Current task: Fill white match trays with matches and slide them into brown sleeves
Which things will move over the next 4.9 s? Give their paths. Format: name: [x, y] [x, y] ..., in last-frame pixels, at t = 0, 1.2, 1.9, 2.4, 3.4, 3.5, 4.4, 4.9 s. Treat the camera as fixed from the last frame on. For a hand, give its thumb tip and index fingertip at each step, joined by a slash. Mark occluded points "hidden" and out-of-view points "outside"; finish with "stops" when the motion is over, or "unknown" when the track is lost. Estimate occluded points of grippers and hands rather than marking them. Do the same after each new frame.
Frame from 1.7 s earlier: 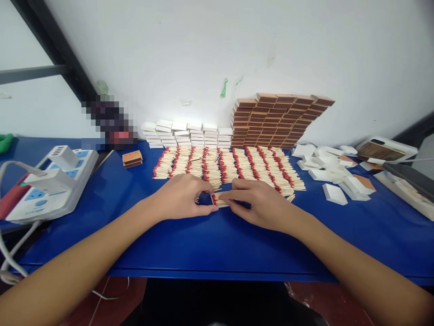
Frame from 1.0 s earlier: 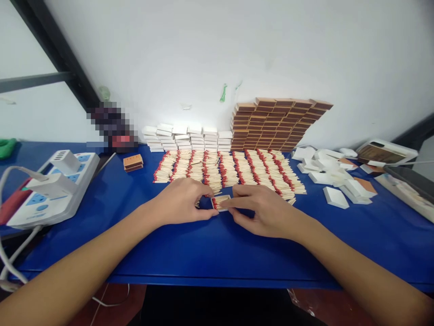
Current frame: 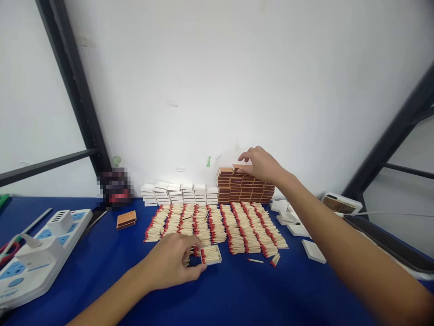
white match tray: [211, 255] [209, 242] [207, 235] [209, 239] [207, 264] [208, 255] hidden hidden
brown matchbox sleeve: [240, 168] [236, 193] [226, 235] [226, 237] [217, 261] [218, 253] [148, 214] [148, 214]
left hand: [203, 270]/[201, 257] [199, 252]/[199, 242] [199, 244]/[199, 233] [201, 248]/[202, 236] [215, 279]/[207, 258] [213, 270]/[209, 252] [146, 218]/[141, 210] [155, 217]/[156, 207]
right hand: [238, 170]/[239, 165] [233, 202]/[236, 188] [226, 245]/[221, 229] [226, 247]/[222, 231] [217, 271]/[207, 249] [217, 267]/[209, 243] [229, 241]/[222, 237] [228, 242]/[222, 241]

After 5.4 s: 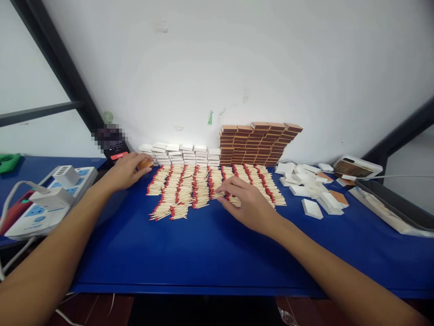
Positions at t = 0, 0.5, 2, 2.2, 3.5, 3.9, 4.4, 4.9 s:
brown matchbox sleeve: [144, 164] [140, 168] [141, 174] stops
white match tray: hidden hidden hidden hidden [200, 147] [198, 150] [205, 171] [213, 217]
left hand: [151, 168]/[151, 163] [153, 171]/[149, 161] [134, 180]/[132, 166] [133, 181]/[132, 167] [145, 176]/[139, 164] [168, 172]/[167, 174] [188, 193]/[186, 184] [207, 228]/[205, 209]
right hand: [221, 197]/[216, 195] [221, 197]/[216, 197] [221, 199]/[216, 200] [221, 200]/[215, 200] [221, 196]/[217, 198] [200, 153]/[199, 150] [208, 179]/[211, 182] [220, 199]/[220, 201]

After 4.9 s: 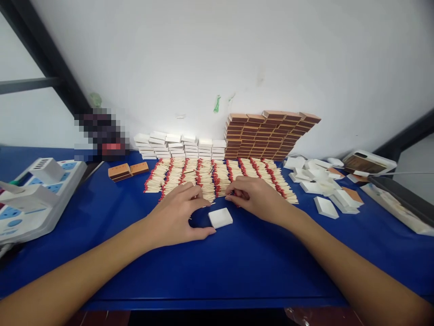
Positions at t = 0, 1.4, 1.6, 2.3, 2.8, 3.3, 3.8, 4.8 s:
right hand: [228, 197]/[227, 199] [229, 194]/[225, 196] [229, 195]/[228, 199] [228, 198]/[230, 201] [216, 217]/[220, 219] [223, 210]/[226, 213] [216, 220]/[221, 222] [234, 196]/[235, 200]

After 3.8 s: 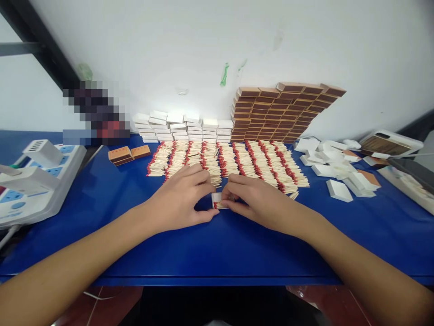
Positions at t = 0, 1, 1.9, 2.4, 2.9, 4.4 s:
white match tray: [221, 200] [224, 202] [222, 199] [218, 196] [221, 211] [219, 200]
left hand: [219, 207]/[212, 197] [219, 211]/[214, 198] [218, 208]/[212, 195] [217, 204]/[208, 194] [213, 221]/[208, 209] [212, 209]/[204, 200]
right hand: [222, 202]/[226, 204] [240, 179]/[241, 182] [232, 177]/[236, 181] [223, 194]/[225, 195] [219, 188]/[217, 191] [223, 198]/[226, 201]

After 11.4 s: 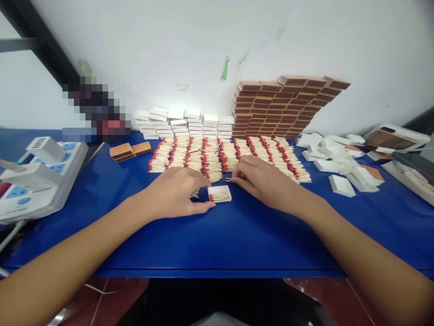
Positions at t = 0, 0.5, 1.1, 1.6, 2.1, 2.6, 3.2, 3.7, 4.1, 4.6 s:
small bunch of red-tipped matches: [231, 179] [231, 183] [221, 193] [217, 197] [219, 201] hidden hidden hidden hidden hidden
right hand: [234, 178]/[238, 183] [233, 182]/[237, 183] [222, 192]/[226, 196] [219, 200]/[221, 203] [221, 197]/[227, 201] [236, 172]/[233, 175] [234, 174]/[233, 176] [233, 176]/[238, 180] [228, 180]/[232, 185] [238, 172]/[239, 176]

